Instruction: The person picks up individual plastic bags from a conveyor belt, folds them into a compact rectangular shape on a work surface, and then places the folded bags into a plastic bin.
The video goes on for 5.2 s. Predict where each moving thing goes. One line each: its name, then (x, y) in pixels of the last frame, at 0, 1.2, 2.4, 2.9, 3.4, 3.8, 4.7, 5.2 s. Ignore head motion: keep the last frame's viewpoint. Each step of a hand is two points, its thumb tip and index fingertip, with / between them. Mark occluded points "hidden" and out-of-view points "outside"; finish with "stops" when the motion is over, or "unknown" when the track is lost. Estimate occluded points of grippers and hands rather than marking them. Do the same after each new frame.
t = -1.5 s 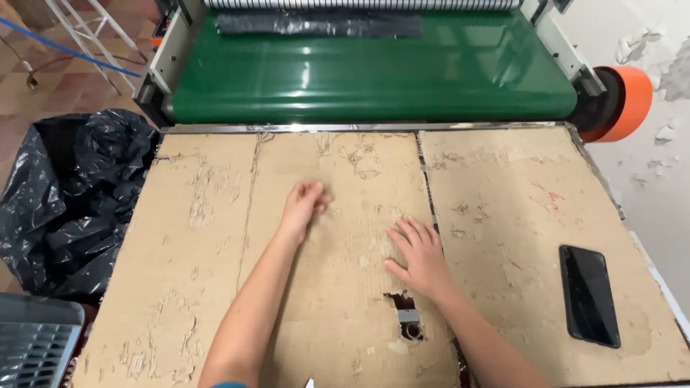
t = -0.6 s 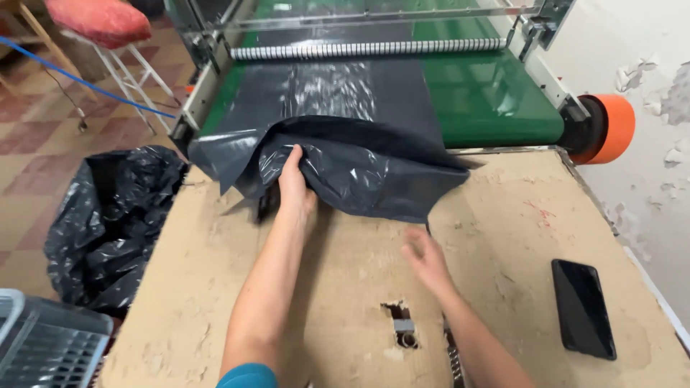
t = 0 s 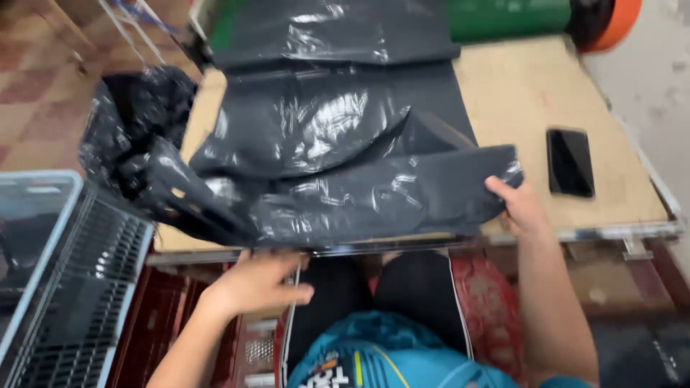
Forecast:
black plastic bag: (334, 135) (316, 211) (265, 210) (262, 201) (290, 190) (327, 180) (339, 204) (338, 55)
left hand: (313, 293)/(305, 268) (275, 260)/(250, 269) (199, 251)/(212, 249) (256, 283)/(265, 305) (233, 344)/(237, 360) (195, 258)/(183, 270) unknown
right hand: (482, 172)/(489, 171) (478, 250)/(479, 246) (305, 190)/(301, 172) (283, 175)/(279, 175) (260, 300)/(246, 271) (460, 198)/(489, 191) (590, 286)/(582, 248) (502, 72)/(496, 76)

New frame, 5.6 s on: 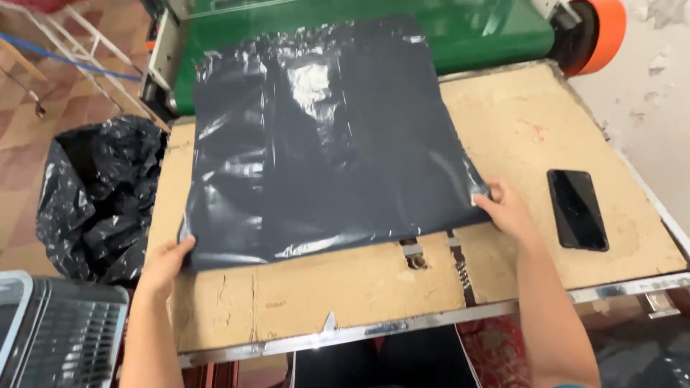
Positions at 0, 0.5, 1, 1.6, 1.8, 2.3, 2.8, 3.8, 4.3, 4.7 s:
black plastic bag: (323, 145) (326, 178) (334, 213) (323, 196) (323, 197) (345, 238) (348, 246) (325, 190) (325, 218) (324, 224)
left hand: (199, 233)/(192, 240) (174, 296)/(168, 307) (323, 247)/(321, 223) (344, 174)/(335, 155) (346, 179)/(337, 155) (257, 197)/(247, 192) (217, 172)/(211, 162) (167, 143)/(164, 137) (201, 290)/(202, 287) (337, 224)/(333, 199)
right hand: (474, 198)/(487, 183) (494, 249)/(505, 219) (370, 250)/(362, 223) (417, 115)/(438, 102) (420, 95)/(428, 86) (469, 158)/(465, 148) (437, 137)/(424, 130) (458, 89)/(456, 90) (481, 221)/(474, 231) (331, 208)/(331, 189)

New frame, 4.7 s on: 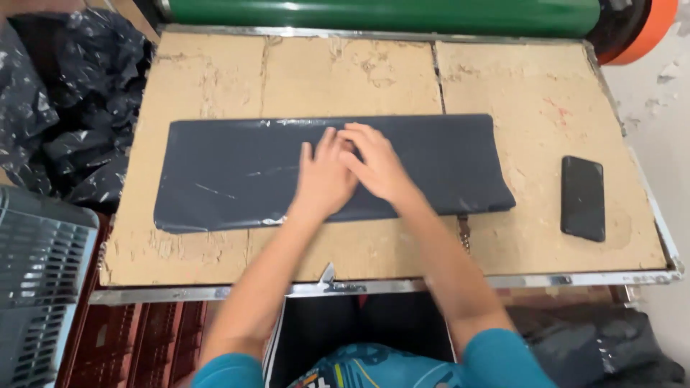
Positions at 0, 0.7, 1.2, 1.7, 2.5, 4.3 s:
black plastic bag: (334, 172) (342, 168) (365, 221) (398, 193) (285, 144) outside
left hand: (348, 174)/(347, 147) (247, 227)/(234, 183) (336, 244)/(330, 243) (322, 187)/(320, 197) (225, 151)/(216, 137) outside
right hand: (347, 156)/(348, 136) (410, 165)/(428, 137) (332, 288)/(332, 277) (421, 259)/(415, 240) (408, 212)/(416, 181) (384, 199)/(392, 172)

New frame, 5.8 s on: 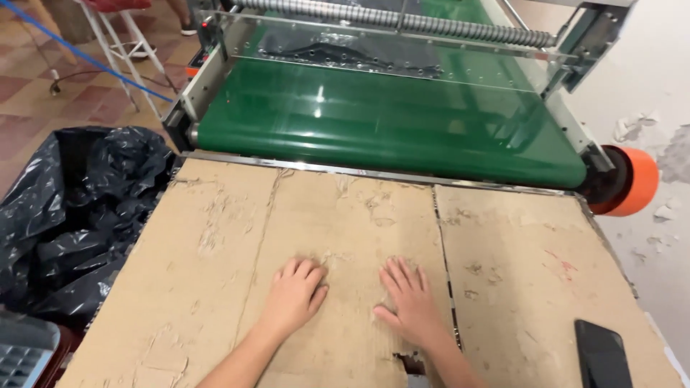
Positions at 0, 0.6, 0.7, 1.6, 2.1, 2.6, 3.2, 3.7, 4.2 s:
black plastic bag: (350, 48) (350, 48) (350, 48) (350, 48) (350, 48) (350, 48) (335, 139) (274, 241) (296, 277)
left hand: (326, 288)/(324, 276) (321, 285)/(319, 290) (320, 286)/(319, 291) (319, 287)/(318, 289) (321, 275)/(319, 281) (320, 158)/(326, 164) (282, 183)/(280, 187) outside (28, 180)/(32, 169)
right hand: (374, 307)/(381, 269) (377, 307)/(382, 269) (377, 307)/(382, 269) (380, 302)/(377, 275) (381, 303)/(382, 278) (378, 302)/(395, 300) (427, 274)/(429, 270) (467, 321)/(464, 311) outside

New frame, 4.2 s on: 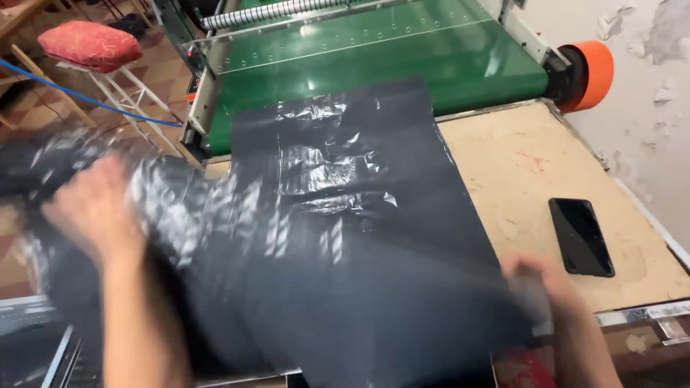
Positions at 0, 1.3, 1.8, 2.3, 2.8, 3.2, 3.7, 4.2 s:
black plastic bag: (323, 242) (345, 234) (333, 194) (331, 199) (347, 234) (360, 252) (351, 262) (356, 246)
left hand: (117, 188)/(117, 181) (229, 342)/(198, 330) (346, 206)/(337, 186) (343, 203)/(334, 185) (323, 202)/(317, 186) (251, 232)/(244, 219) (205, 238)/(212, 220) (300, 209)/(292, 190)
right hand: (517, 272)/(509, 277) (535, 315)/(555, 278) (398, 168)/(397, 154) (419, 137)/(438, 127) (449, 145)/(455, 132) (469, 186)/(468, 184) (479, 204)/(466, 200) (400, 191)/(403, 170)

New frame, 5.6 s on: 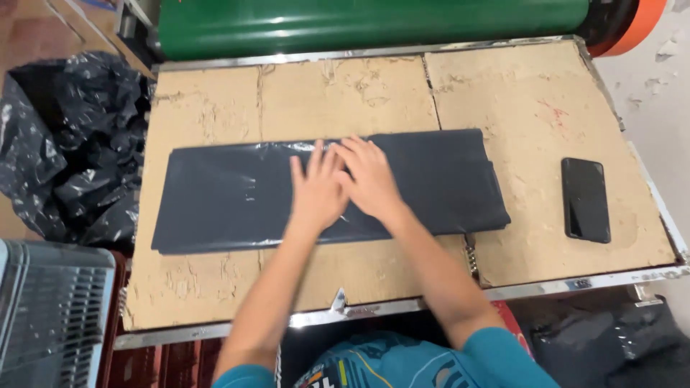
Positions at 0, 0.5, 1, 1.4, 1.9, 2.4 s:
black plastic bag: (332, 192) (339, 193) (342, 204) (373, 234) (404, 196) (404, 185)
left hand: (347, 184)/(344, 154) (258, 192)/(226, 164) (259, 266)/(256, 265) (313, 189)/(329, 227) (322, 202)/(315, 212) (380, 225)/(371, 189)
right hand: (335, 172)/(334, 147) (421, 160)/(441, 133) (304, 253)/(294, 227) (387, 250)/(369, 248) (407, 266)/(400, 247) (368, 287)/(384, 226)

